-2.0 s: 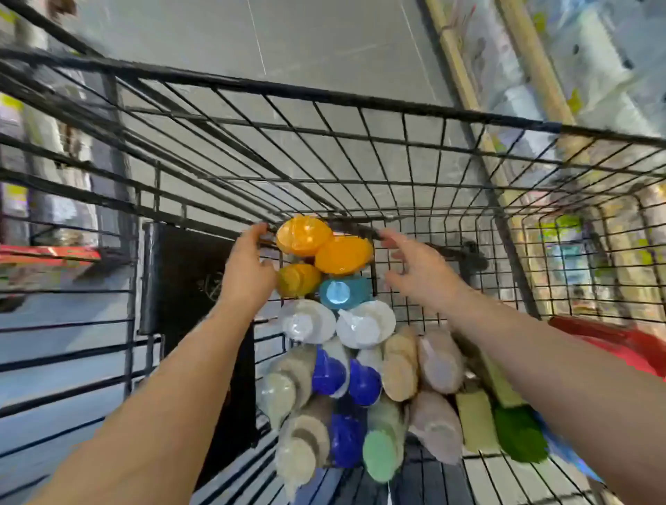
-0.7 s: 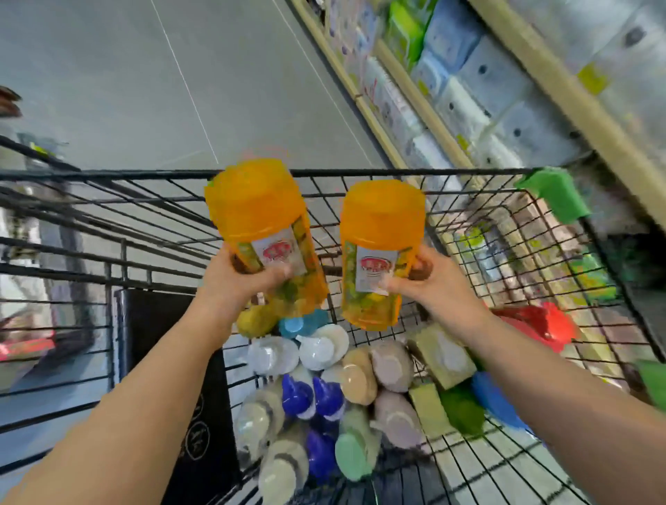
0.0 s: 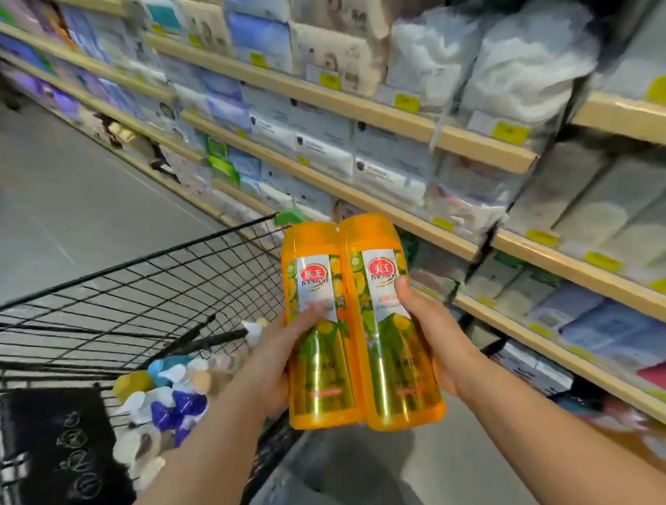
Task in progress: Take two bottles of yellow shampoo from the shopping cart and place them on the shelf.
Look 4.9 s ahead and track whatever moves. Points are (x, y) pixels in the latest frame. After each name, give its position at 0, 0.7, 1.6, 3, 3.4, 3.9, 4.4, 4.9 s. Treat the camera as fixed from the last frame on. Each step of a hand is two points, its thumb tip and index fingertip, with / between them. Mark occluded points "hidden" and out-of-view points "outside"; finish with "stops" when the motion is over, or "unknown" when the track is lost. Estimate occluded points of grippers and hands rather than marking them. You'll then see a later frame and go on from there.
orange-yellow Mewon shampoo bottle: (319, 325) outside hidden hidden hidden hidden hidden hidden
orange-yellow Mewon shampoo bottle: (389, 321) outside hidden hidden hidden hidden hidden hidden
left hand: (328, 311)/(335, 303) outside unknown
right hand: (390, 283)/(361, 290) outside unknown

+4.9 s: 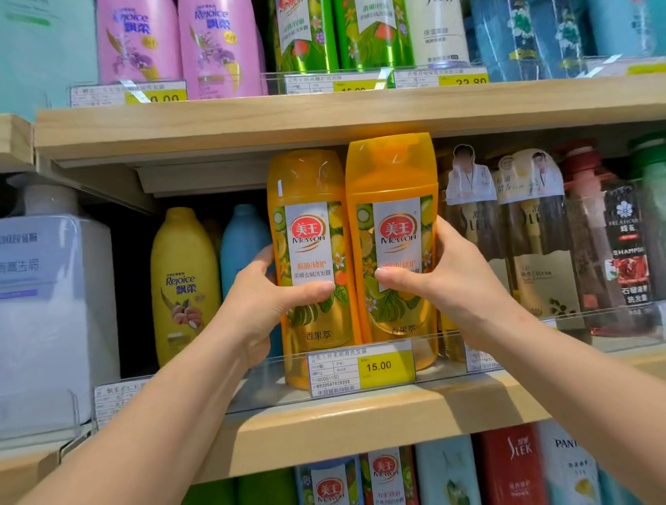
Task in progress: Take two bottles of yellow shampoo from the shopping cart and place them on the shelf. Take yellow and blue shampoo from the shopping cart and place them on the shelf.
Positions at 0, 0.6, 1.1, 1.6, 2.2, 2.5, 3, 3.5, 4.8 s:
orange-yellow Mewon shampoo bottle: (312, 268) (311, 272) (308, 275) (310, 274) (321, 271) (323, 270) (323, 266) (263, 322) hidden
orange-yellow Mewon shampoo bottle: (395, 253) (395, 259) (389, 267) (388, 264) (399, 262) (403, 261) (418, 257) (369, 297) hidden
left hand: (332, 291)/(309, 244) (332, 287)/(302, 245) (324, 296)/(296, 249) (313, 307)/(299, 257) (310, 308)/(302, 263) (316, 312)/(303, 254) (317, 304)/(298, 255) outside/(143, 485) unknown
right hand: (369, 267)/(392, 211) (370, 259)/(391, 220) (367, 258)/(392, 216) (357, 317)/(376, 214) (366, 314)/(387, 223) (374, 316)/(390, 228) (384, 323)/(394, 239) outside/(230, 456) unknown

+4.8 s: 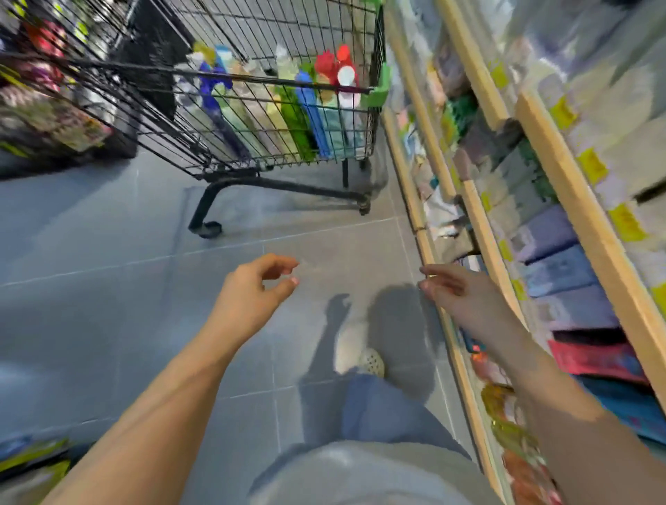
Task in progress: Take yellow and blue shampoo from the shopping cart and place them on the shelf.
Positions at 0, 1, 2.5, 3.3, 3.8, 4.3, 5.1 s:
yellow Rejoice shampoo bottle: (205, 54) (205, 54) (211, 60) (214, 39) outside outside outside
blue Rejoice shampoo bottle: (224, 56) (224, 56) (219, 51) (229, 39) outside outside outside
left hand: (295, 277)/(298, 266) (219, 58)/(222, 51) (207, 61)/(210, 51) (212, 39)/(210, 27) outside outside unknown
right hand: (419, 281)/(411, 267) (294, 72)/(292, 69) (210, 51)/(212, 51) (224, 38)/(230, 41) outside outside unknown

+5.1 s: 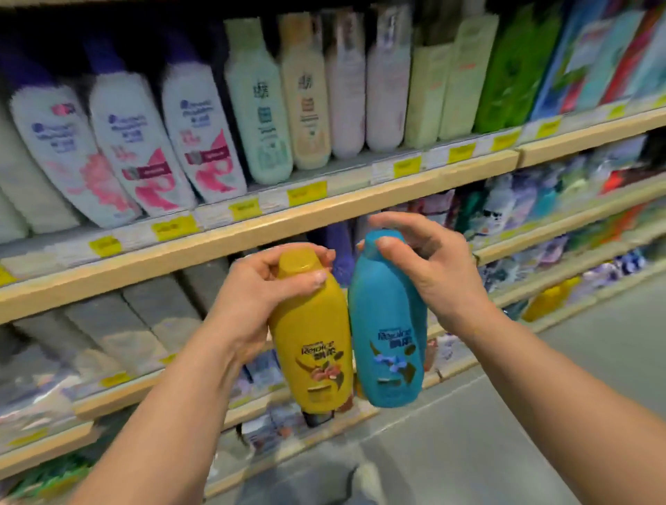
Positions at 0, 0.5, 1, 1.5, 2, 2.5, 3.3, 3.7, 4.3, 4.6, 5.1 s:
yellow Rejoice shampoo bottle: (310, 331) (464, 133) (596, 47) outside outside outside outside outside outside outside outside
blue Rejoice shampoo bottle: (387, 319) (522, 143) (644, 58) outside outside outside outside outside outside outside outside
left hand: (323, 281)/(334, 256) (492, 82)/(493, 76) outside outside outside outside outside outside outside outside outside
right hand: (368, 241)/(366, 223) (546, 58)/(527, 54) outside outside outside outside outside outside outside outside outside

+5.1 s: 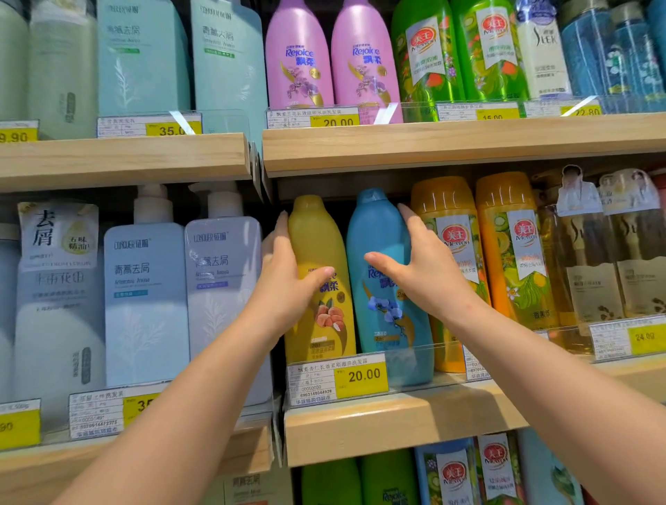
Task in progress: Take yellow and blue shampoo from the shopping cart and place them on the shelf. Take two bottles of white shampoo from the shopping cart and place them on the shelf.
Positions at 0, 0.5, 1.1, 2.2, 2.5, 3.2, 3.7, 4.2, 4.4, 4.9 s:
yellow Rejoice shampoo bottle: (319, 289) (319, 292) (318, 292) (317, 344) hidden hidden hidden hidden hidden hidden
blue Rejoice shampoo bottle: (388, 288) (390, 289) (384, 289) (386, 351) hidden hidden hidden hidden hidden hidden
left hand: (332, 261)/(287, 205) (344, 302)/(340, 201) (332, 306)/(335, 209) outside outside unknown
right hand: (362, 249)/(395, 197) (345, 279)/(353, 189) (356, 288)/(350, 199) outside outside unknown

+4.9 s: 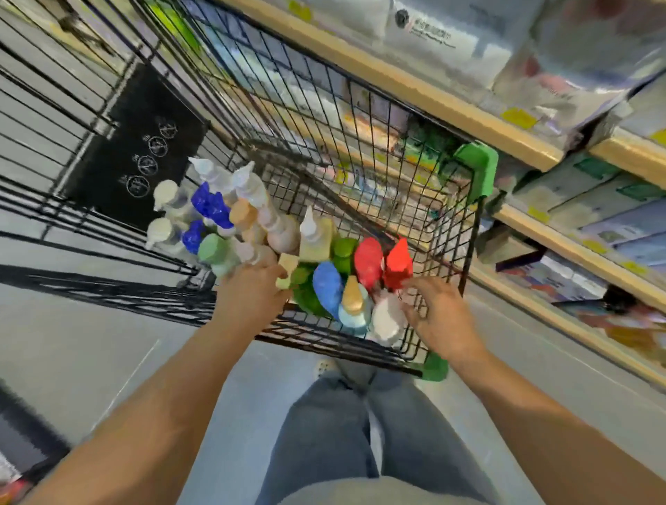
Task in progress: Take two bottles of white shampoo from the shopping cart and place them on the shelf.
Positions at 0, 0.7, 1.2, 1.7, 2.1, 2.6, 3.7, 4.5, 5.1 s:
white pump bottle with green motif: (212, 175) (212, 175) (212, 175) (212, 175) (212, 175) (235, 370) (243, 372) (364, 232) outside
white pump bottle with purple motif: (251, 186) (251, 186) (251, 186) (251, 186) (251, 186) (251, 186) (273, 333) (495, 232) outside
left hand: (290, 286)/(283, 271) (292, 309)/(284, 279) (341, 330)/(317, 299) (302, 306)/(291, 280) (193, 359)/(184, 330) (223, 390)/(208, 361) (229, 385)/(215, 363) (536, 285)/(543, 287) unknown
right hand: (405, 306)/(400, 283) (434, 303)/(417, 283) (449, 261)/(433, 252) (443, 238)/(417, 222) (449, 217)/(420, 211) (341, 257)/(324, 247) (253, 352)/(240, 332) (650, 285)/outside unknown

